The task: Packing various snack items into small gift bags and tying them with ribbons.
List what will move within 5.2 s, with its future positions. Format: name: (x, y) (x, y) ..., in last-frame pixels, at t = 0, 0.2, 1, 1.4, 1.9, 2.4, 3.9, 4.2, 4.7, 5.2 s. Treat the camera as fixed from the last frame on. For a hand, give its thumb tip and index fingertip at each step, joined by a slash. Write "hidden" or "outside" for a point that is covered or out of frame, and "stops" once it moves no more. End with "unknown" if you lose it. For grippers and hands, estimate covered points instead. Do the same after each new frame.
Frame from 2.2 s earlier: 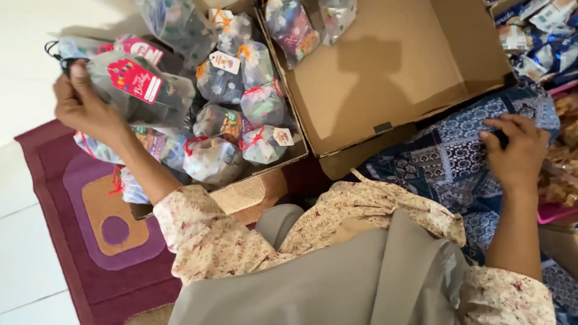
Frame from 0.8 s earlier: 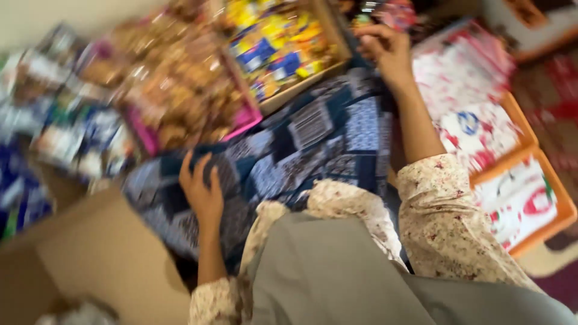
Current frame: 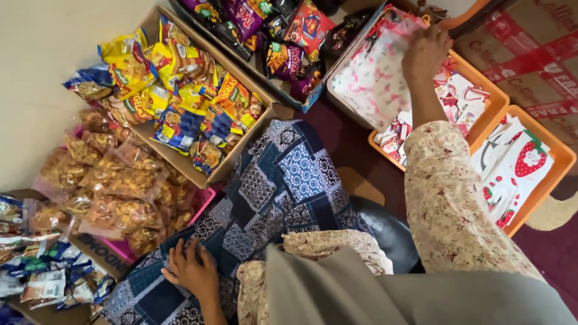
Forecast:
translucent pink drawstring bag: (390, 54) (390, 54) (215, 167) (193, 278) (181, 269) (175, 232) (208, 82) (218, 39) (224, 48) (172, 159)
purple Twistko snack packet: (248, 14) (248, 14) (248, 14) (248, 14) (248, 14) (248, 14) (248, 14) (247, 5) (279, 30) (251, 185)
left hand: (203, 248)/(196, 241) (204, 248)/(197, 241) (201, 253)/(181, 234) (187, 286)/(177, 277) (166, 285)/(170, 274) (158, 287)/(163, 275) (194, 116)/(177, 78) (211, 78)/(189, 31) (219, 86)/(204, 41) (180, 202)/(160, 176)
right hand: (418, 42)/(418, 34) (418, 45)/(414, 31) (236, 179)/(228, 185) (175, 292)/(184, 287) (197, 264)/(185, 270) (198, 235)/(203, 231) (259, 15)/outside (251, 21)/outside (273, 50)/(283, 6) (257, 195)/(266, 146)

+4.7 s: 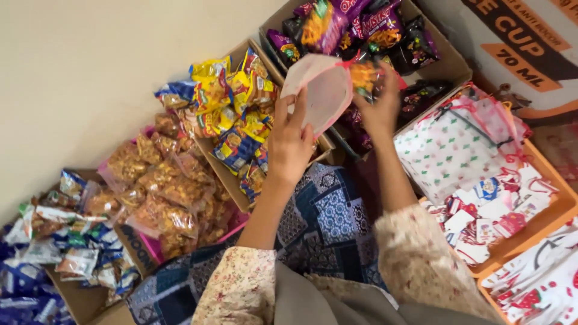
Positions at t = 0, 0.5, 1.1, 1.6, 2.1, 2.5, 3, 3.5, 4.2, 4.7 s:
translucent pink drawstring bag: (316, 92) (239, 190) (177, 253) (177, 258) (193, 259) (208, 273) (208, 277) (227, 259) (265, 247) (259, 251)
purple Twistko snack packet: (363, 78) (311, 219) (253, 221) (245, 237) (254, 251) (256, 257) (245, 278) hidden hidden hidden
left hand: (303, 127)/(305, 88) (243, 226)/(235, 201) (233, 270)/(217, 252) (228, 274)/(209, 254) (234, 293)/(224, 268) (224, 287)/(227, 264) (225, 300)/(226, 274) (230, 293)/(232, 271) (266, 292)/(269, 278) (260, 284)/(262, 261)
right hand: (354, 96)/(378, 61) (318, 240)/(337, 195) (246, 244)/(254, 254) (232, 286)/(237, 268) (252, 272)/(235, 279) (250, 278)/(241, 288) (227, 306)/(221, 305) (243, 275)/(238, 268) (272, 274)/(264, 263) (270, 280)/(266, 273)

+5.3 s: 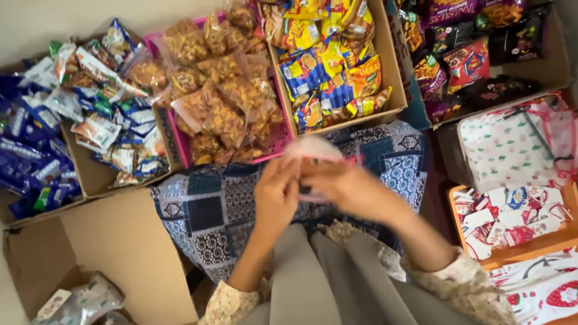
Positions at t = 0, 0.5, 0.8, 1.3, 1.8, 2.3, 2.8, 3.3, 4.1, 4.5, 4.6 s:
translucent pink drawstring bag: (313, 161) (316, 62) (314, 68) (318, 137) (289, 181) (268, 208) (267, 221) (300, 216) (289, 223) (264, 237) (241, 249)
purple Twistko snack packet: hidden (311, 64) (312, 66) (318, 133) hidden hidden hidden hidden hidden (263, 243) (236, 250)
yellow snack packet: (358, 25) (347, 13) (343, 24) (424, 141) (315, 197) (286, 216) (267, 226) hidden hidden hidden hidden
left hand: (294, 177)/(302, 163) (300, 87)/(296, 51) (301, 90)/(299, 56) (307, 154)/(313, 119) (291, 215)/(292, 186) (288, 247)/(303, 226) (298, 257)/(313, 242) (290, 243)/(302, 234) (275, 230)/(285, 216) (244, 245)/(251, 229) (212, 256)/(219, 238)
right hand: (319, 188)/(300, 184) (345, 52)/(358, 2) (348, 57)/(354, 5) (412, 159)/(474, 110) (312, 201)/(331, 182) (305, 230)/(309, 220) (301, 231)/(305, 220) (305, 228)/(319, 219) (306, 243)/(290, 234) (276, 222)/(268, 220) (256, 221)/(243, 223)

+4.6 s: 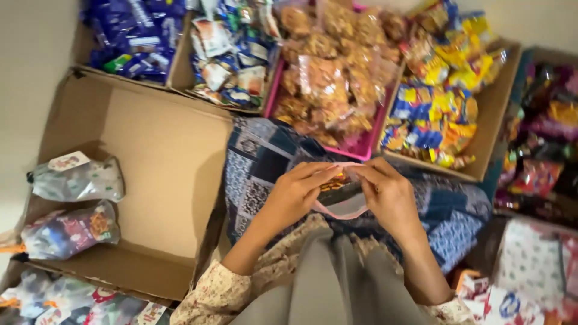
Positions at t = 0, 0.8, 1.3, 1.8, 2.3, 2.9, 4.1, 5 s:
translucent pink drawstring bag: (341, 191) (174, 73) (233, 82) (388, 180) (370, 179) (351, 175) (355, 182) outside
purple Twistko snack packet: (337, 190) (175, 76) (227, 82) (382, 176) hidden hidden hidden hidden
small white snack packet: hidden outside (306, 34) (435, 183) (390, 186) hidden (352, 178) outside
left hand: (316, 181)/(342, 170) (172, 100)/(161, 66) (211, 104)/(208, 69) (360, 182)/(377, 157) (364, 195)/(383, 178) (364, 199)/(392, 188) (332, 173)/(358, 161) outside/(130, 2)
right hand: (362, 177)/(350, 173) (252, 31)/(251, 11) (305, 78)/(302, 53) (432, 218)/(428, 201) (391, 205)/(383, 200) (366, 194)/(360, 186) (375, 176)/(367, 170) outside

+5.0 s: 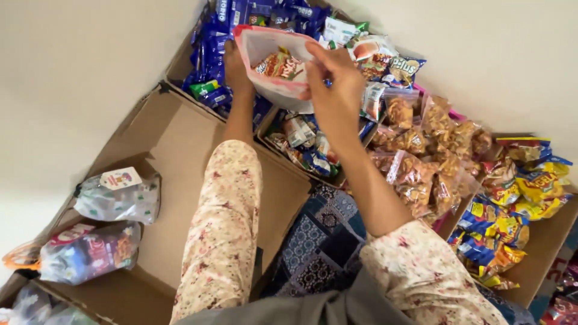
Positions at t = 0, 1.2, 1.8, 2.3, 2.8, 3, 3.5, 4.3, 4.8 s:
translucent pink drawstring bag: (278, 68) outside outside outside outside outside outside outside outside
small white snack packet: (280, 66) hidden hidden outside outside outside outside outside hidden
left hand: (241, 44)/(241, 48) outside outside outside outside outside outside outside outside
right hand: (306, 64)/(303, 44) outside outside outside outside outside outside outside outside

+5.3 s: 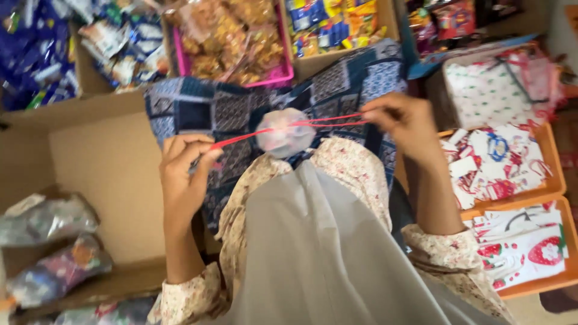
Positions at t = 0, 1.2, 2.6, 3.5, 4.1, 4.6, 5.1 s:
translucent pink drawstring bag: (285, 133) (351, 121) (362, 121) (288, 121) (274, 130) stops
red gift tag with string: hidden hidden (514, 176) (314, 136) (293, 138) (294, 143) (304, 146)
left hand: (219, 149)/(220, 154) (355, 132)/(363, 133) (358, 104)/(364, 102) (322, 146)/(315, 128) (296, 143)/(298, 139) (300, 151)/(298, 141) (292, 144)/(297, 144)
right hand: (363, 117)/(363, 109) (425, 113)/(424, 103) (522, 176)/(525, 174) (327, 136)/(323, 128) (321, 117)/(325, 108) (304, 124)/(289, 118) (304, 132)/(294, 134)

